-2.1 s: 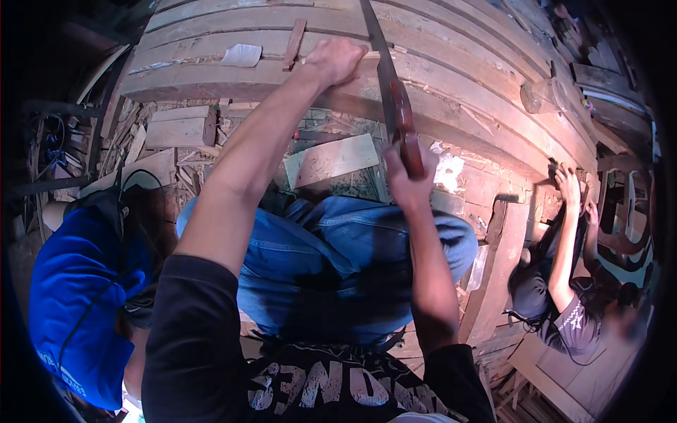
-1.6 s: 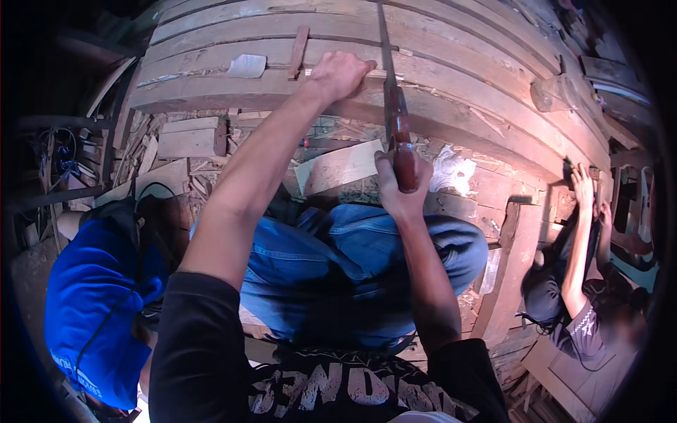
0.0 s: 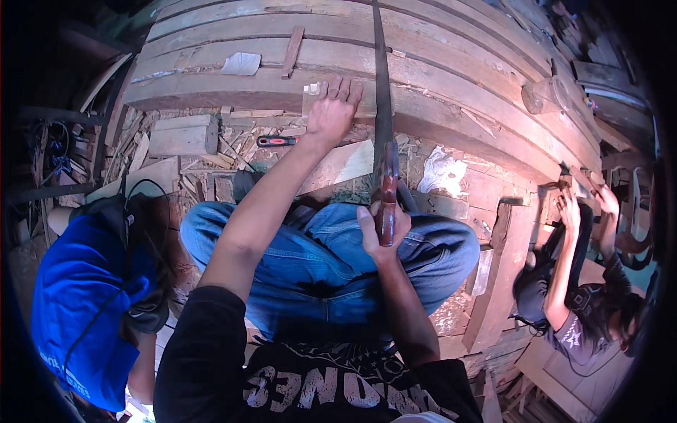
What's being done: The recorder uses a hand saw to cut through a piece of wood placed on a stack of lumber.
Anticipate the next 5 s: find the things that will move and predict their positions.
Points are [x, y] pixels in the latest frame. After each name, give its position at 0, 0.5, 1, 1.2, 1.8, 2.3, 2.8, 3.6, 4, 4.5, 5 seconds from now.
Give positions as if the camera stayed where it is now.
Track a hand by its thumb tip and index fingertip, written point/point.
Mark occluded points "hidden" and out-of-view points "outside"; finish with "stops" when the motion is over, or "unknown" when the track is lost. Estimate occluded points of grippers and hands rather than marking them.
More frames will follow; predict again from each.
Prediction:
hand saw with reddish-brown handle: [385, 132] [382, 118] [382, 110] [381, 120] [382, 111] [383, 106] [387, 118] [381, 129] [384, 113] [383, 117] [376, 131]
small flat wooden board with white patch: [344, 104] [347, 93] [349, 89] [351, 91] [349, 92] stops
left hand: [348, 107]/[359, 84] [360, 119]/[360, 70] [359, 79]/[359, 64] stops
right hand: [364, 209]/[373, 214] [368, 186]/[372, 187] [366, 178]/[370, 171] [364, 179]/[367, 177] [368, 168]/[372, 158] [371, 165]/[374, 162] [377, 168]/[378, 172] [368, 181]/[372, 168] [372, 176]/[371, 176] [366, 170]/[366, 171] [360, 190]/[365, 189]

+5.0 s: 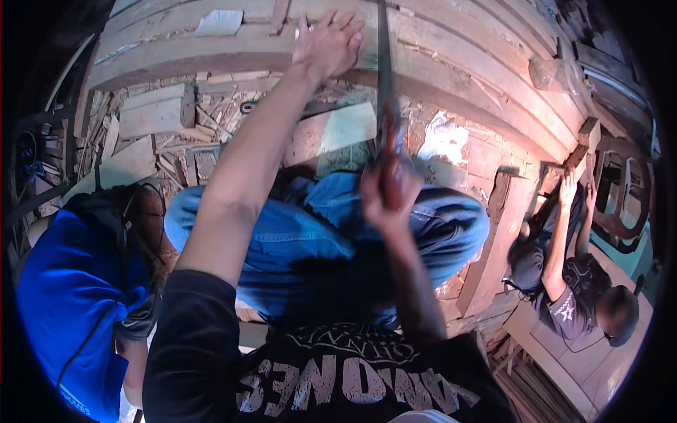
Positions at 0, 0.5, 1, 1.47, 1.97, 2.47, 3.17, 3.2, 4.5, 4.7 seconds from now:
hand saw with reddish-brown handle: [387, 97] [394, 101] [393, 105] [394, 118] [386, 112] [392, 117] [394, 114] [397, 114] [392, 74] [399, 72]
right hand: [368, 165]/[374, 164] [368, 172]/[378, 181] [362, 175]/[369, 181] [360, 186]/[375, 203] [365, 186]/[374, 198] [360, 185]/[375, 203] [371, 169]/[381, 180] [366, 179]/[377, 191] [365, 130]/[377, 145] [367, 137]/[377, 148]

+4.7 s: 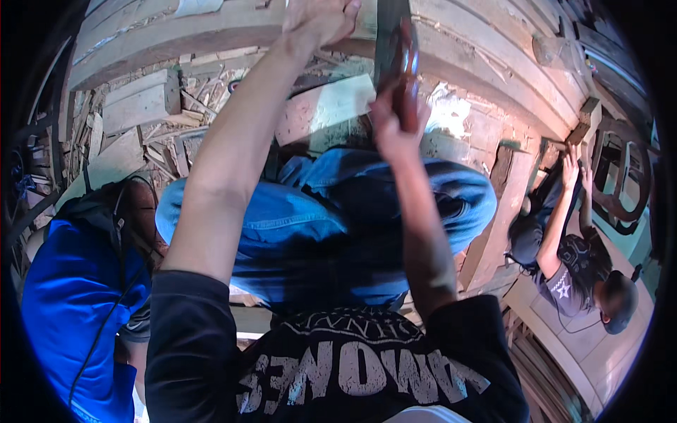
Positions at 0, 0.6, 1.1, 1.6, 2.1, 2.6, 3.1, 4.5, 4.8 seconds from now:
hand saw with reddish-brown handle: [396, 42] [391, 74] [396, 26] [391, 40] [389, 26] [389, 21] [389, 34] [393, 10] [388, 26]
right hand: [363, 111]/[375, 123] [363, 152]/[375, 162] [363, 90]/[377, 102] [363, 92]/[372, 100] [361, 99]/[366, 91] [366, 101]/[376, 85] [357, 103]/[372, 117] [359, 73]/[371, 81] [358, 85]/[372, 99]

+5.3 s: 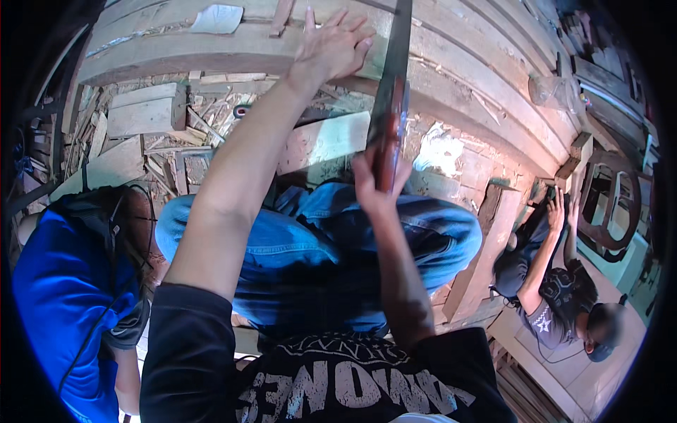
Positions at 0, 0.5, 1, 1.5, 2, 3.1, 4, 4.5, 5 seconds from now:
hand saw with reddish-brown handle: [394, 87] [401, 96] [468, 110] [434, 118] [412, 91] [412, 88] [415, 73] [389, 60] [387, 59]
small flat wooden board with white patch: [347, 54] [346, 58] [361, 55] [357, 42] [355, 32] [356, 30] [353, 24] [336, 47] [340, 48]
left hand: [364, 40]/[365, 26] [378, 68]/[366, 26] [373, 71]/[377, 26] [374, 53]/[371, 34] [382, 48]/[368, 27] [369, 38]/[370, 29] [373, 48]/[369, 16] [353, 70]/[356, 20] [344, 73]/[356, 21]
right hand: [357, 153]/[369, 164] [367, 186]/[382, 198] [403, 198]/[415, 213] [384, 216]/[399, 228] [375, 196]/[388, 208] [368, 193]/[379, 204] [378, 183]/[392, 196] [370, 160]/[383, 173] [372, 163]/[384, 175]

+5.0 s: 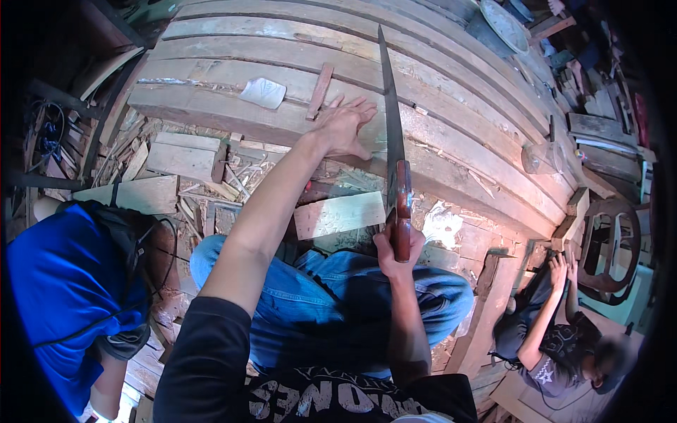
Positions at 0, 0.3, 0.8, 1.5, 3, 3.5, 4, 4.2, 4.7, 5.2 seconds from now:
hand saw with reddish-brown handle: [396, 148] [394, 152] [400, 149] [388, 142] [393, 151] [393, 158] [398, 161] [406, 184] [497, 233] [480, 231]
small flat wooden board with white patch: [359, 134] [356, 132] [361, 130] [346, 127] [356, 133] [353, 131] [352, 130] [349, 126] [379, 151] [386, 155]
left hand: [361, 157]/[373, 111] [359, 154]/[374, 109] [363, 154]/[374, 108] [353, 156]/[362, 105] [373, 125]/[373, 114] [371, 121]/[371, 108] [370, 116]/[369, 103] [372, 124]/[367, 103] [402, 147]/[365, 101] [362, 161]/[392, 116]
right hand: [379, 234]/[389, 244] [378, 237]/[388, 246] [383, 230]/[392, 240] [374, 217]/[383, 222] [374, 224]/[386, 237] [374, 231]/[383, 244] [377, 233]/[386, 245] [391, 262]/[400, 272] [438, 307]/[445, 318] [432, 314]/[438, 322]

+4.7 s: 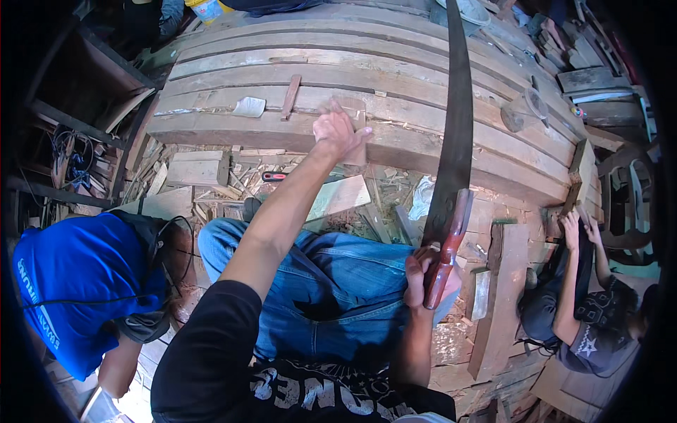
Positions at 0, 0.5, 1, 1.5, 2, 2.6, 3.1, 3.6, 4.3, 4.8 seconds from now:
hand saw with reddish-brown handle: [453, 169] [443, 177] [381, 152] [361, 149] [359, 151] [361, 149] [359, 163] [361, 146] [361, 142] [356, 153]
small flat wooden board with white patch: [351, 137] [358, 140] [373, 132] [379, 133] stops
left hand: [370, 129]/[330, 98] [337, 148]/[357, 106] [346, 156]/[345, 116] [351, 155]/[349, 117] [350, 155]/[349, 115] [350, 153]/[353, 114] [348, 154]/[352, 118] [347, 146]/[353, 110] stops
right hand: [409, 257]/[420, 270] [409, 270]/[419, 280] [365, 232]/[376, 242] [348, 219]/[352, 225] [349, 221]/[353, 225] [353, 218]/[358, 224] [345, 232]/[349, 237] [350, 205]/[358, 213] [349, 213]/[351, 215] [343, 208]/[350, 213]

